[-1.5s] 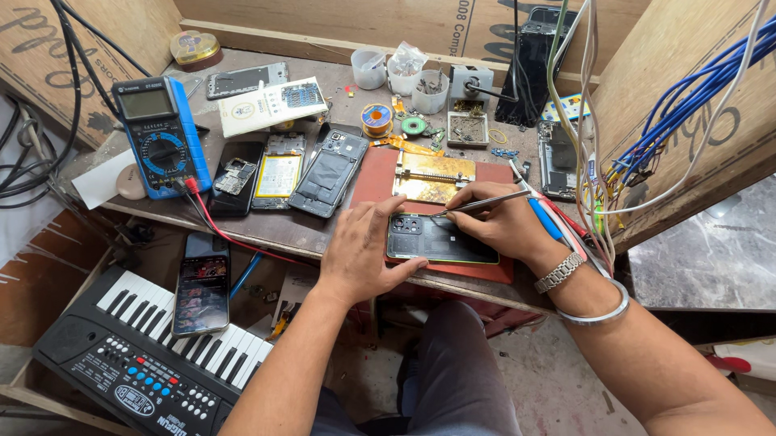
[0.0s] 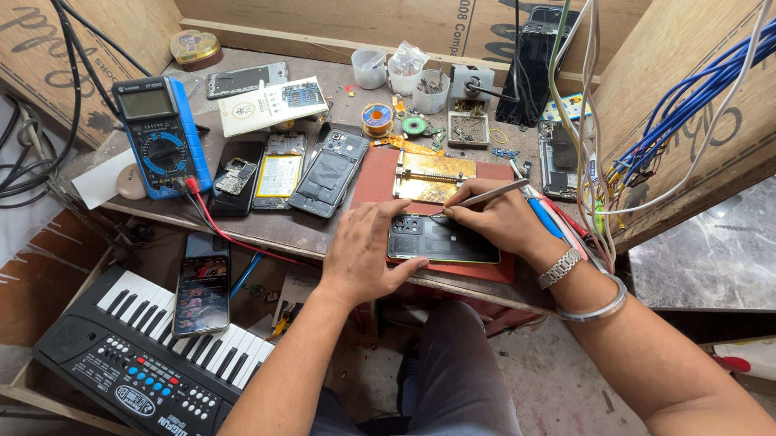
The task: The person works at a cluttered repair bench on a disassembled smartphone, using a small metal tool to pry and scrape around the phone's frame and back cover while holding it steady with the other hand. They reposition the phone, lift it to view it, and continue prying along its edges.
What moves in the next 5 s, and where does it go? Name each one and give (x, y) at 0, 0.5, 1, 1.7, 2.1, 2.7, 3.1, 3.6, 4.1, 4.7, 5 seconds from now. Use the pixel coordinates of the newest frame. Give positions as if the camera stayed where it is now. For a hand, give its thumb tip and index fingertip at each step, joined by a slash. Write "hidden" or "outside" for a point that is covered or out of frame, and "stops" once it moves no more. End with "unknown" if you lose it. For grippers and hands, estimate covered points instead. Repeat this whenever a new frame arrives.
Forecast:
thin metal pry tool: (487, 195) (490, 198) (489, 199) (490, 196) (491, 196) (488, 202) (500, 198) (510, 223) (544, 268) (458, 246) (469, 235)
black smartphone with yellow-green edge: (443, 239) (442, 238) (442, 238) (443, 237) (443, 239) (442, 239) (441, 244) (408, 263) (379, 277) (381, 255) (390, 251)
left hand: (424, 262)/(405, 198) (423, 261)/(404, 198) (424, 261)/(405, 198) (426, 259)/(405, 197) (426, 261)/(406, 198) (425, 261)/(405, 197) (422, 265)/(401, 200) (392, 286)/(361, 214) (363, 298)/(334, 229) (363, 278)/(337, 216) (372, 276)/(347, 215)
right hand: (450, 214)/(451, 210) (451, 215)/(453, 209) (450, 215)/(451, 209) (451, 213)/(451, 210) (452, 215)/(453, 209) (452, 217)/(452, 210) (458, 205)/(458, 199) (470, 218)/(471, 208) (519, 283)/(508, 273) (472, 269)/(471, 243) (486, 260)/(494, 244)

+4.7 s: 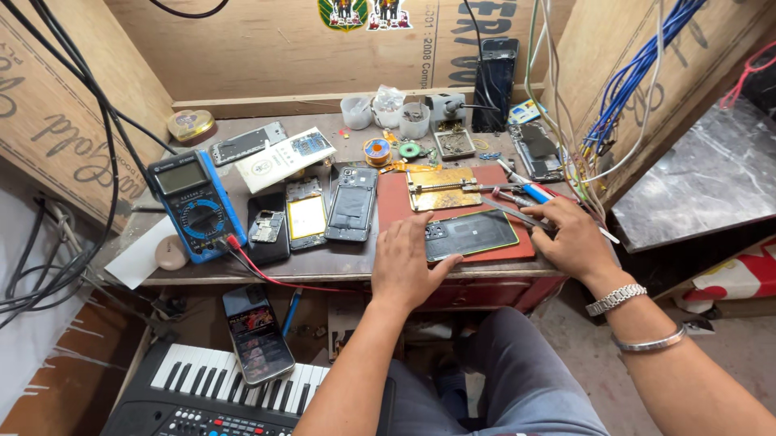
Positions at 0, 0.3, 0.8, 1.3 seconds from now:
thin metal pry tool: (519, 216) (522, 207) (549, 211) (551, 199)
black smartphone with yellow-green edge: (470, 234) (476, 229) (494, 236) (500, 228)
left hand: (458, 257)/(427, 213) (464, 254)/(434, 211) (480, 258)/(450, 215) (489, 253)/(459, 207)
right hand: (536, 230)/(527, 211) (542, 221)/(543, 208) (564, 222)/(568, 213) (571, 212)/(574, 205)

